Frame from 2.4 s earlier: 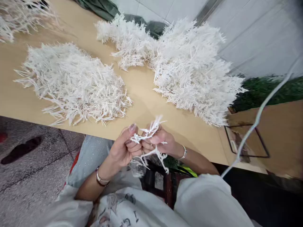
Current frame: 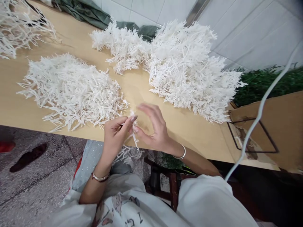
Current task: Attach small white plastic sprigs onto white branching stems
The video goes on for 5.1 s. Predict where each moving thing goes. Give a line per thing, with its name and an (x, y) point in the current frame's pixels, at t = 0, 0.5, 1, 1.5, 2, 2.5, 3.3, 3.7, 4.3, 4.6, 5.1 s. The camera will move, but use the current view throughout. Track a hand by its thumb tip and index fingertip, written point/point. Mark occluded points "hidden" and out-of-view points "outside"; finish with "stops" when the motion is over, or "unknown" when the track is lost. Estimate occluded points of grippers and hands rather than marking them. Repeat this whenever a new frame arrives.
white branching plastic stem: (132, 141) (131, 150) (138, 151) (137, 142) (135, 144) (139, 141) (134, 137) (136, 139) (149, 155) (142, 142) (139, 147)
left hand: (134, 118)/(129, 135) (135, 121)/(122, 140) unknown
right hand: (135, 127)/(136, 112) (131, 137)/(137, 140) (140, 143)/(146, 146) (148, 123)/(150, 128) (145, 127)/(153, 133) (154, 116)/(143, 123) (144, 120)/(146, 130) (132, 135)/(137, 140) (145, 147)/(157, 154) (137, 136)/(149, 139) (135, 137)/(138, 145)

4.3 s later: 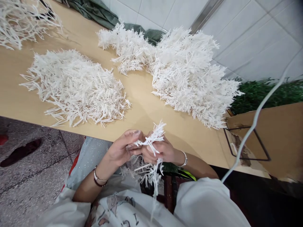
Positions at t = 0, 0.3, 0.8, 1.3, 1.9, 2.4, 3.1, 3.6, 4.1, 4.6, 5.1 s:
white branching plastic stem: (151, 154) (144, 141) (141, 146) (157, 148) (142, 138) (140, 132) (139, 138) (150, 149) (144, 138) (142, 143) (138, 146)
left hand: (142, 130)/(133, 144) (141, 131)/(132, 147) (136, 130)/(135, 145) (133, 125)/(129, 142) (112, 96)/(107, 99) (114, 104)/(104, 99) (136, 125)/(125, 137) (118, 114)/(114, 134) (111, 97)/(110, 89) (143, 120)/(131, 131) (142, 127)/(129, 134)
right hand: (149, 147)/(158, 154) (140, 135)/(151, 139) (138, 136)/(140, 144) (159, 133)/(165, 145) (137, 128)/(149, 136) (137, 119)/(151, 128) (134, 134)/(139, 136) (155, 132)/(164, 142) (142, 121)/(152, 128) (135, 130)/(147, 135) (136, 130)/(141, 134)

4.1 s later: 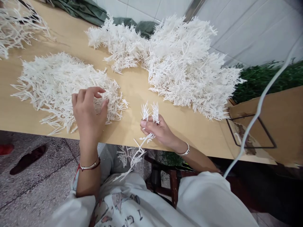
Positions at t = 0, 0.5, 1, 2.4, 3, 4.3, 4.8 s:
white branching plastic stem: (143, 139) (141, 145) (138, 148) (146, 156) (146, 154) (140, 135) (135, 129)
left hand: (106, 100)/(104, 92) (140, 120)/(129, 133) (140, 128)/(128, 136) (135, 132)/(130, 148) (129, 132)/(128, 146) (132, 119)/(130, 123) (113, 96)/(112, 97)
right hand: (140, 122)/(151, 127) (133, 132)/(146, 135) (134, 131)/(140, 135) (141, 143)/(152, 150) (146, 142)/(156, 150) (137, 118)/(139, 125) (127, 100)/(134, 112)

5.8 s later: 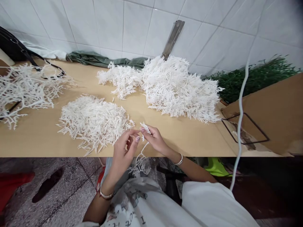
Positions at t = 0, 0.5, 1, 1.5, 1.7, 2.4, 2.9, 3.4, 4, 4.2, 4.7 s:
white branching plastic stem: (143, 146) (158, 159) (161, 165) (169, 166) (161, 161) (145, 150) (146, 153) (152, 153) (146, 153) (146, 156) (156, 155)
left hand: (137, 139)/(138, 134) (158, 156)/(155, 153) (163, 150)/(162, 143) (178, 169)/(173, 147) (165, 154)/(163, 145) (141, 141)/(143, 142) (141, 140)/(141, 141) (142, 142)/(143, 144) (142, 144)/(143, 145) (139, 142)/(139, 141) (135, 150)/(134, 159)
right hand: (141, 128)/(144, 135) (161, 153)/(160, 159) (163, 154)/(168, 159) (176, 139)/(172, 144) (168, 145)/(164, 141) (147, 140)/(150, 147) (146, 145)/(149, 151) (152, 146)/(155, 151) (141, 149)/(144, 150) (138, 151)/(146, 156) (153, 154)/(161, 157)

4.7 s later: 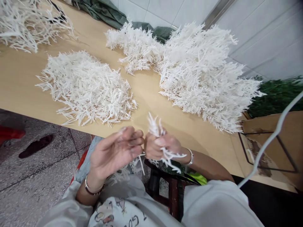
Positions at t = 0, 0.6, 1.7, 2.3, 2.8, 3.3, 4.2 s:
white branching plastic stem: (156, 148) (146, 141) (150, 148) (143, 154) (139, 160) (151, 182) (156, 139)
left hand: (128, 132)/(123, 144) (125, 101)/(124, 96) (146, 144)/(148, 115) (139, 136)/(128, 148) (134, 139)/(118, 152) (130, 162)/(123, 170) (104, 92)/(99, 96)
right hand: (153, 145)/(162, 152) (140, 124)/(146, 134) (143, 140)/(156, 145) (137, 143)/(148, 148) (138, 150)/(140, 151) (146, 173)/(151, 174) (163, 103)/(168, 112)

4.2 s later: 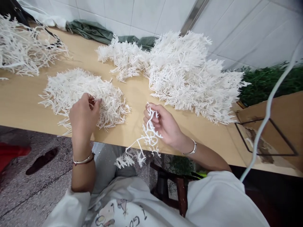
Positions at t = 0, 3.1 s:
white branching plastic stem: (146, 137) (200, 143)
left hand: (99, 102)/(95, 105) (178, 170)/(195, 122)
right hand: (148, 105)/(154, 112) (237, 60)/(230, 73)

